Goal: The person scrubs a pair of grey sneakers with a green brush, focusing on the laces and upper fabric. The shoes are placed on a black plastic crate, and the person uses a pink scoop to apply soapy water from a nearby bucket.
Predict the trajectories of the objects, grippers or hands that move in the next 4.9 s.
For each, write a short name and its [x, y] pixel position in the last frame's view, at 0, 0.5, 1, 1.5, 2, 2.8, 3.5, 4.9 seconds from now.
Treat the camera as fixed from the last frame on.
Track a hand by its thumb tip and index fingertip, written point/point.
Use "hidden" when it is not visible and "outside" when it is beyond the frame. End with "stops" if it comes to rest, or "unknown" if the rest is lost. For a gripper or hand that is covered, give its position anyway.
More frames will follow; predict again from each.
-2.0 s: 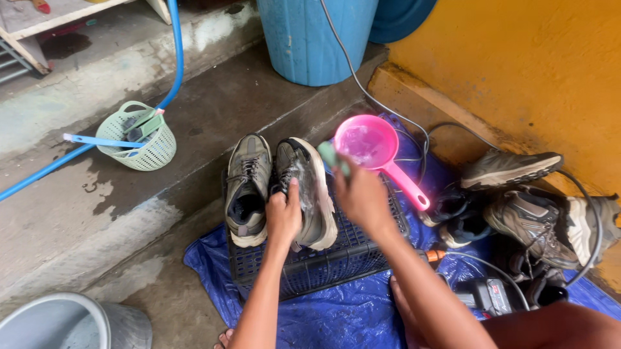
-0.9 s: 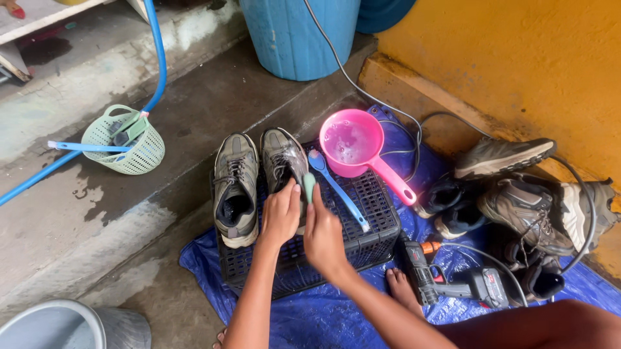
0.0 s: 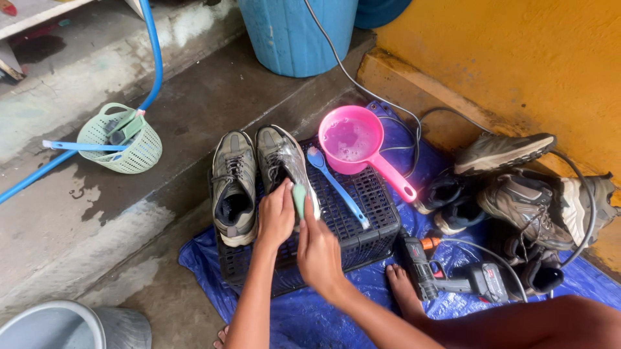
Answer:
green scrub brush: [300, 200] [314, 171] [305, 193] [311, 191] [312, 194] [317, 193] [316, 175] [313, 182]
left hand: [287, 184]/[291, 178] [292, 179]/[299, 178] [295, 182]/[298, 177] [293, 186]/[296, 178] [300, 182]/[301, 178] [305, 181]/[309, 181] [310, 182]/[306, 192] [307, 182]/[307, 176]
right hand: [303, 223]/[306, 199] [316, 190]/[320, 169] [305, 217]/[309, 191] [312, 216]/[320, 188] [314, 217]/[322, 191] [319, 213]/[326, 188] [319, 188]/[318, 171] [315, 196]/[314, 176]

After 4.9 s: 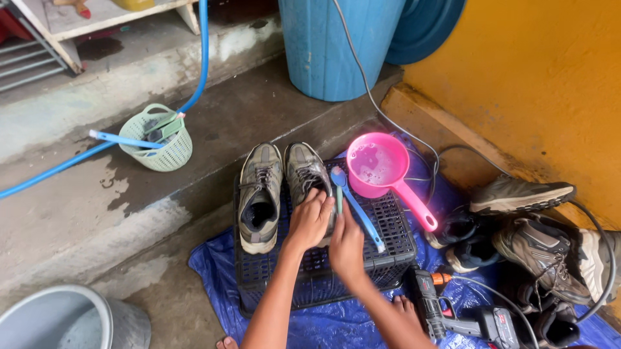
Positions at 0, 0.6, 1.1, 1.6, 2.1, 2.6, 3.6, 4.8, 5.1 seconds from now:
green scrub brush: [339, 199] [337, 200] [346, 191] [346, 215] [340, 217] [325, 193] [308, 159] [328, 196] [331, 169]
left hand: [331, 199]/[330, 193] [323, 195]/[328, 196] [336, 208]/[328, 197] [328, 212]/[326, 191] [322, 210]/[320, 189] [312, 215]/[313, 194] [330, 219]/[319, 195] [325, 221]/[313, 186] [323, 222]/[312, 189]
right hand: [340, 212]/[340, 193] [337, 221]/[342, 199] [347, 211]/[349, 190] [342, 234]/[347, 215] [341, 237]/[341, 215] [328, 214]/[330, 192] [312, 168]/[309, 158] [334, 213]/[330, 193] [332, 181]/[330, 167]

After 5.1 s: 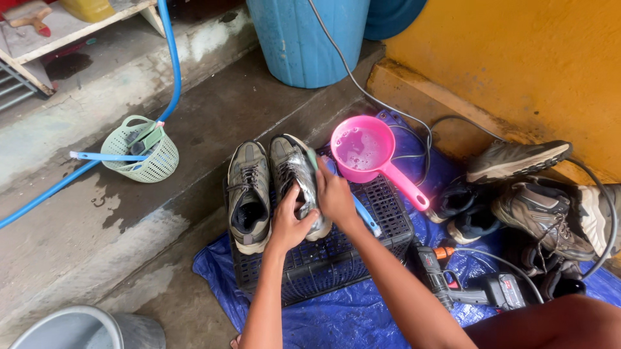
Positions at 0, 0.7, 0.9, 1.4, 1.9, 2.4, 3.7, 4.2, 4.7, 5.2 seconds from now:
green scrub brush: [313, 160] [321, 194] [315, 164] [301, 188] [294, 203] [290, 193] [301, 198] [311, 180] [302, 169] [307, 159]
left hand: [314, 214]/[299, 182] [312, 194]/[307, 175] [311, 200]/[302, 175] [290, 217]/[281, 224] [272, 214]/[285, 205] [274, 211]/[285, 206] [277, 211]/[284, 210] [275, 213]/[279, 210] [272, 216]/[288, 200] [286, 219]/[298, 200]
right hand: [316, 173]/[312, 158] [329, 212]/[326, 191] [322, 178]/[317, 161] [307, 211]/[305, 185] [299, 226]/[293, 201] [300, 218]/[291, 190] [309, 219]/[302, 198] [314, 203]/[314, 178] [304, 194]/[306, 166] [308, 184]/[309, 154]

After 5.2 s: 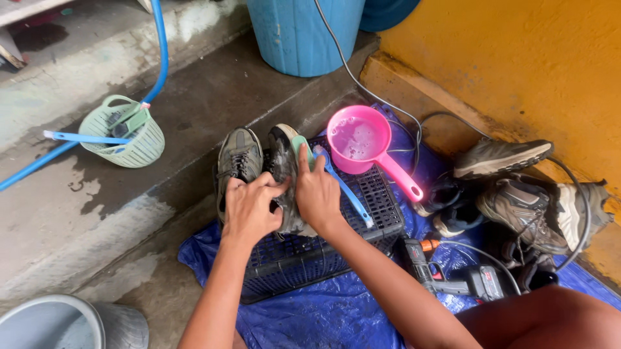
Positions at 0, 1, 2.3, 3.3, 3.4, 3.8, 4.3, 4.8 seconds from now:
green scrub brush: [302, 149] [319, 174] [300, 153] [317, 175] [323, 188] [311, 179] [325, 179] [318, 192]
grey sneaker with white sole: [286, 177] [300, 181] [292, 182] [297, 183] stops
left hand: [279, 210]/[291, 191] [313, 212]/[296, 141] [307, 212]/[284, 141] [310, 214]/[284, 143] [310, 213]/[285, 141] [310, 213]/[284, 140] [311, 213]/[284, 141] [316, 207]/[284, 138]
right hand: [301, 176]/[304, 145] [326, 197]/[323, 173] [308, 181]/[303, 152] [324, 202]/[320, 173] [331, 215]/[326, 187] [316, 204]/[312, 176] [334, 207]/[330, 176] [326, 219]/[320, 188]

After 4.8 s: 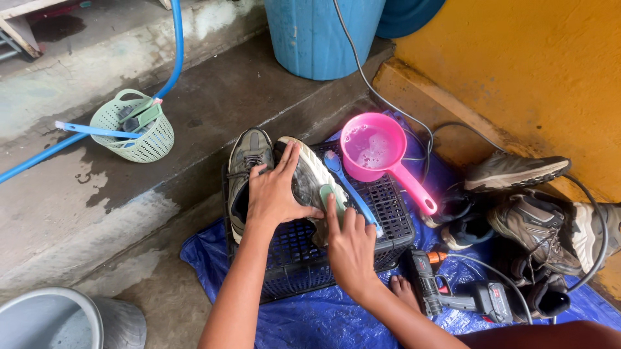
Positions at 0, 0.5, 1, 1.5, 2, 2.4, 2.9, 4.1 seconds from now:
green scrub brush: [330, 199] [328, 193] [326, 187] [328, 176] [326, 170] [330, 194] [329, 185] [329, 184]
right hand: [336, 227]/[332, 195] [333, 222]/[330, 189] [329, 213]/[329, 182] [333, 203]/[331, 171] [332, 197]/[329, 166] [340, 219]/[334, 187] [336, 211]/[331, 181] [326, 212]/[331, 179]

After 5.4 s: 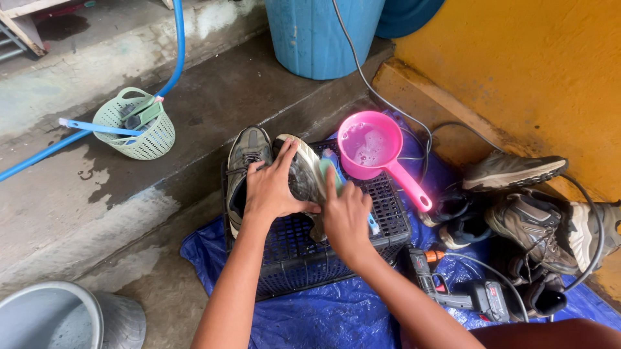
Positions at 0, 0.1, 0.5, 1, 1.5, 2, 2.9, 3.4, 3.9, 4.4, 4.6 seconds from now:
green scrub brush: [329, 173] [338, 196] [327, 176] [319, 170] [318, 165] [301, 141] [294, 134] [315, 154] [329, 174] [319, 164] [323, 166]
left hand: [322, 216]/[297, 142] [324, 215]/[298, 143] [322, 215]/[298, 143] [317, 211]/[297, 144] [319, 213]/[295, 141] [317, 216]/[284, 146] [322, 216]/[287, 145] [322, 216]/[288, 145] [326, 219]/[309, 144] stops
right hand: [334, 199]/[330, 167] [350, 225]/[341, 192] [326, 203]/[331, 171] [322, 195]/[319, 164] [317, 202]/[321, 161] [307, 163]/[302, 135] [295, 152]/[293, 128] [318, 169]/[315, 147] [331, 195]/[330, 171] [320, 191]/[323, 160] [322, 201]/[327, 167]

